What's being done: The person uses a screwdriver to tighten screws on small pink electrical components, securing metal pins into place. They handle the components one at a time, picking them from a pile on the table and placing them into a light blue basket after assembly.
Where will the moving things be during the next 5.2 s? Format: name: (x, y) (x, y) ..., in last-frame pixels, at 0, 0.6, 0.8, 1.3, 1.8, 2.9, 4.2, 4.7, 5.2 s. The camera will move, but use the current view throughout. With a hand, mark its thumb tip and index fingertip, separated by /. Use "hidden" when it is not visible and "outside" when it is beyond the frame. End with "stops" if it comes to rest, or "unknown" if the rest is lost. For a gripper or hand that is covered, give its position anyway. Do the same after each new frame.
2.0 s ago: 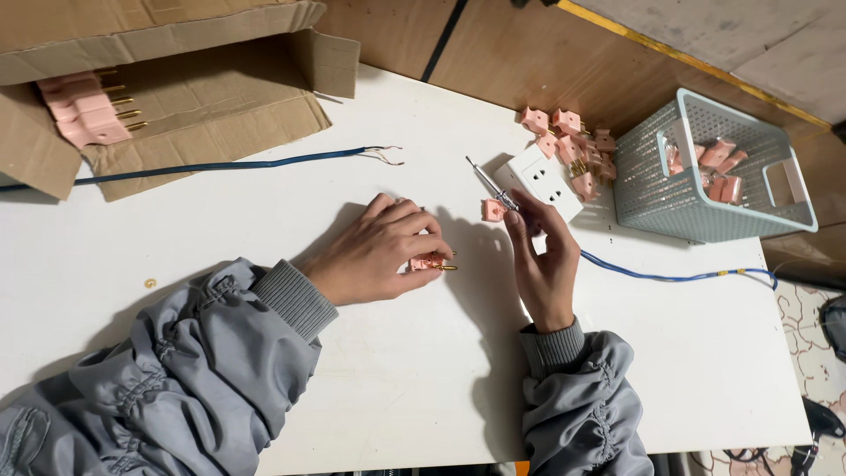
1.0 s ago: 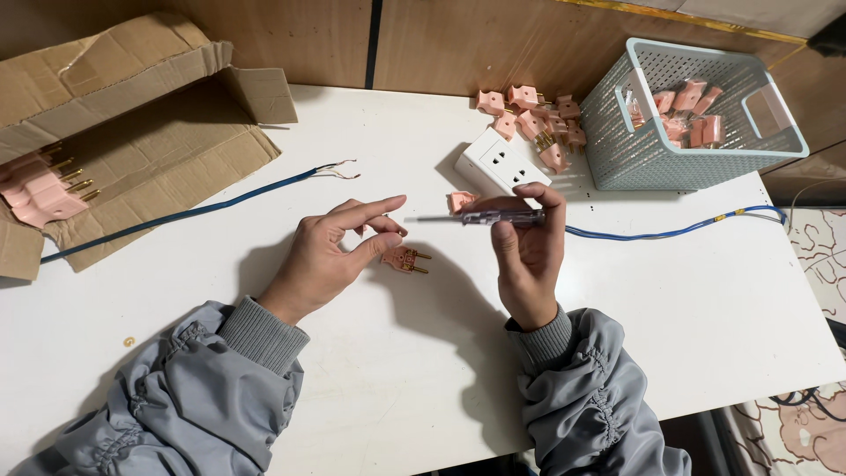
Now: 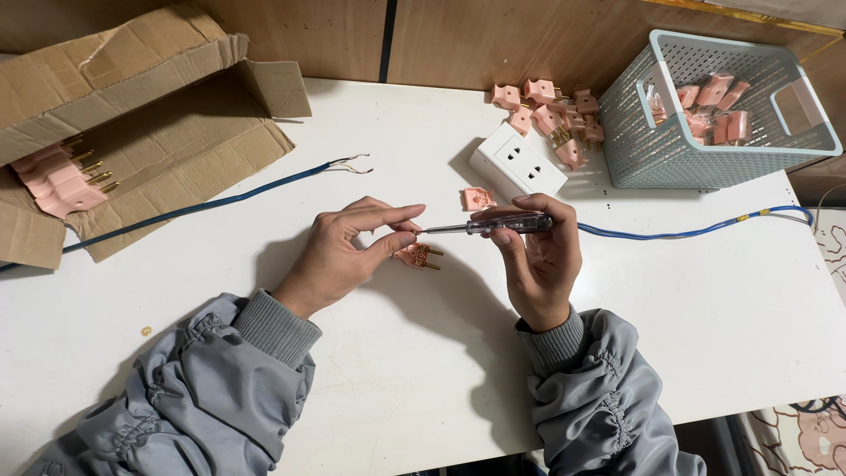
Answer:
clear-handled tester screwdriver: (490, 226) (475, 238) (473, 238) (466, 241) (463, 243) (461, 244) (467, 234) (480, 227) (486, 224)
open pink plug body with brass pins: (416, 255) (420, 257) (420, 258) (424, 256) (424, 255) (427, 253) (432, 252) stops
left hand: (411, 237)/(421, 210) (417, 253)/(434, 225) (417, 255)/(438, 228) (412, 257)/(434, 238) (410, 259)/(431, 239) (413, 265)/(441, 230) (420, 259)/(440, 214) (425, 265)/(430, 247) (428, 267)/(427, 263)
right hand: (497, 232)/(518, 202) (470, 247)/(493, 204) (465, 247)/(492, 199) (456, 251)/(479, 204) (451, 254)/(472, 206) (451, 251)/(472, 204) (462, 244)/(481, 193) (477, 237)/(513, 179) (486, 229)/(502, 181)

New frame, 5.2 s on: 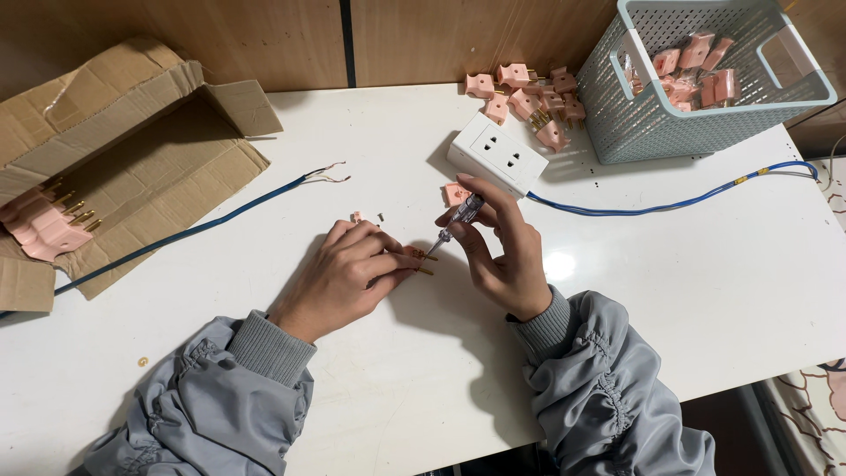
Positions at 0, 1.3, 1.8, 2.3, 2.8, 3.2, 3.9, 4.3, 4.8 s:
clear-handled tester screwdriver: (456, 221) (478, 214) (476, 222) (460, 225) (457, 224) (451, 226) stops
left hand: (410, 269)/(409, 265) (403, 243)/(404, 244) (410, 245)/(410, 245) (416, 257)/(413, 250) (415, 261)/(414, 257) (414, 266)/(416, 259) (411, 270)/(409, 261) stops
right hand: (457, 226)/(465, 176) (486, 218)/(516, 178) (469, 231)/(510, 198) (448, 235)/(477, 188) (444, 235)/(466, 189) (441, 237)/(458, 193) (441, 239)/(455, 196) (438, 240)/(452, 197) (435, 243)/(449, 198)

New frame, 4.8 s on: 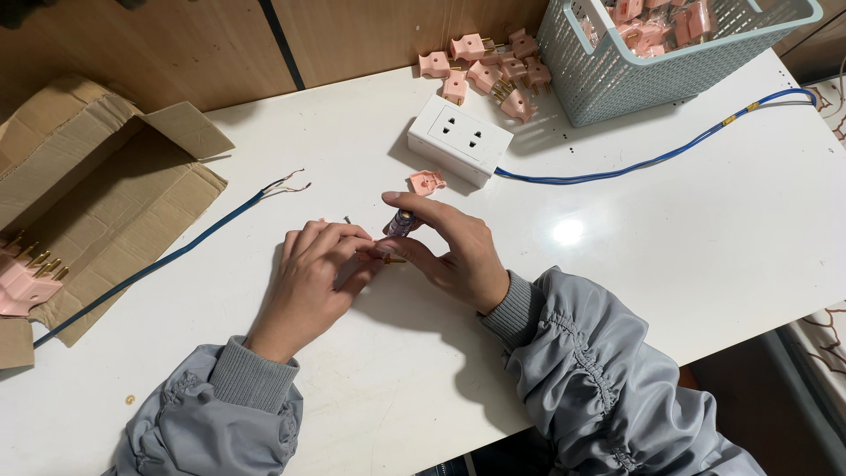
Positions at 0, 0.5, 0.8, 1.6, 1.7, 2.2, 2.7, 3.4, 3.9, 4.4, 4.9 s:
clear-handled tester screwdriver: (398, 227) (383, 240) (381, 242) hidden hidden hidden hidden (369, 253) (411, 212) (410, 211) (422, 203)
left hand: (375, 271)/(372, 257) (373, 267)/(372, 257) (376, 267)/(369, 257) (382, 271)/(368, 264) (383, 270)/(369, 266) (381, 269)/(370, 264) (383, 268)/(372, 262) (380, 269)/(373, 267) (389, 276)/(373, 263) (385, 261)/(378, 263) (364, 239)/(367, 238)
right hand: (390, 243)/(391, 195) (384, 251)/(371, 211) (385, 252)/(369, 218) (385, 256)/(363, 237) (383, 256)/(363, 235) (378, 259)/(355, 232) (383, 250)/(360, 232) (380, 256)/(352, 239) (409, 222)/(414, 175) (404, 219)/(411, 171) (419, 211)/(448, 164)

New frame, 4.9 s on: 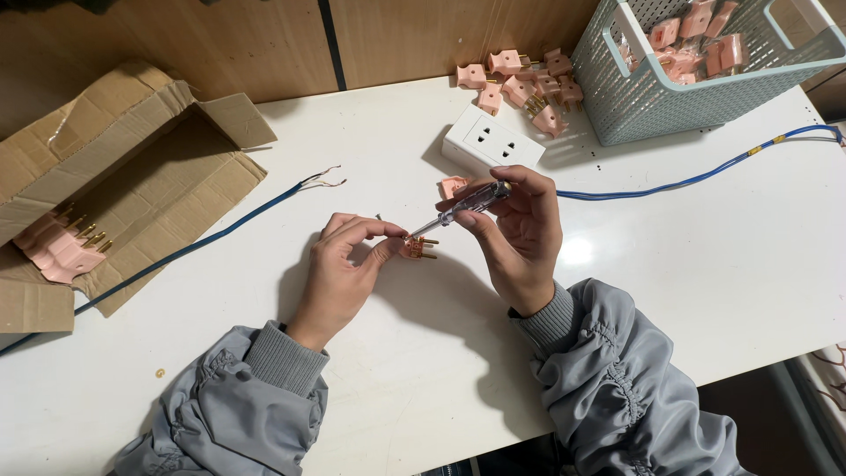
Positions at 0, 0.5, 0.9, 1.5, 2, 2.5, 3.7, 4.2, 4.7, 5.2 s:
clear-handled tester screwdriver: (464, 206) (466, 216) (457, 215) (446, 219) (439, 221) (437, 224) (429, 232) stops
left hand: (400, 238)/(403, 237) (402, 240)/(405, 239) (400, 240)/(401, 237) (418, 256)/(413, 249) stops
right hand: (460, 214)/(493, 172) (451, 225)/(501, 194) (461, 223)/(476, 171) (434, 233)/(445, 186) (426, 236)/(431, 193) (427, 240)/(430, 200) (428, 241)/(419, 214) (425, 245)/(413, 214) (432, 233)/(424, 202) (437, 229)/(422, 204)

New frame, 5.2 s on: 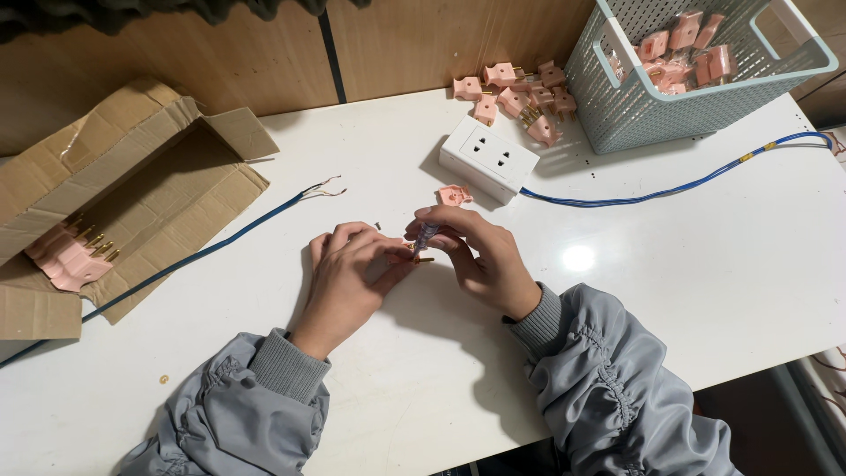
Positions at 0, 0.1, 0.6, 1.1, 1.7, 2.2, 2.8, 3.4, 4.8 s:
right hand: (434, 235)/(419, 211) (428, 239)/(417, 213) (425, 247)/(414, 215) (426, 244)/(415, 213) (429, 236)/(423, 204) (433, 239)/(412, 213) (433, 240)/(421, 193) (415, 257)/(407, 224) (423, 245)/(431, 204)

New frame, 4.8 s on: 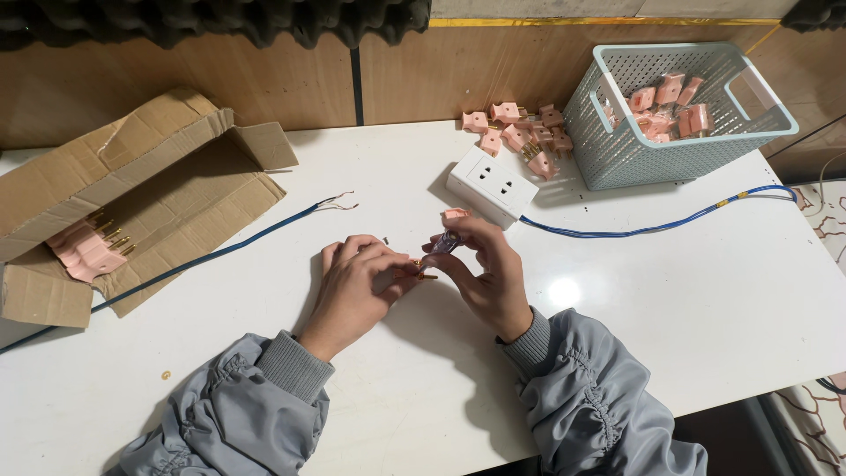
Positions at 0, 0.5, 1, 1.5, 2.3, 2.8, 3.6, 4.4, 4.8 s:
clear-handled tester screwdriver: (443, 246) (437, 251) (438, 248) (438, 250) (436, 253) (443, 248) (429, 256) (466, 283) (428, 252)
open pink plug body with brass pins: (415, 270) (414, 270) (414, 269) (414, 270) (413, 270) (413, 269) (411, 269) (436, 272) (410, 267)
left hand: (416, 283)/(414, 271) (418, 281)/(416, 275) (418, 280)/(414, 276) (419, 282)/(415, 268) (419, 283)/(412, 270) (419, 281)/(415, 272) (418, 282)/(411, 273) (437, 279)/(440, 280) (412, 276)/(413, 275)
right hand: (433, 258)/(444, 220) (439, 257)/(435, 230) (437, 251)/(431, 225) (440, 255)/(438, 228) (429, 265)/(427, 228) (427, 261)/(437, 222) (428, 264)/(417, 234) (465, 292)/(471, 270) (452, 252)/(434, 225)

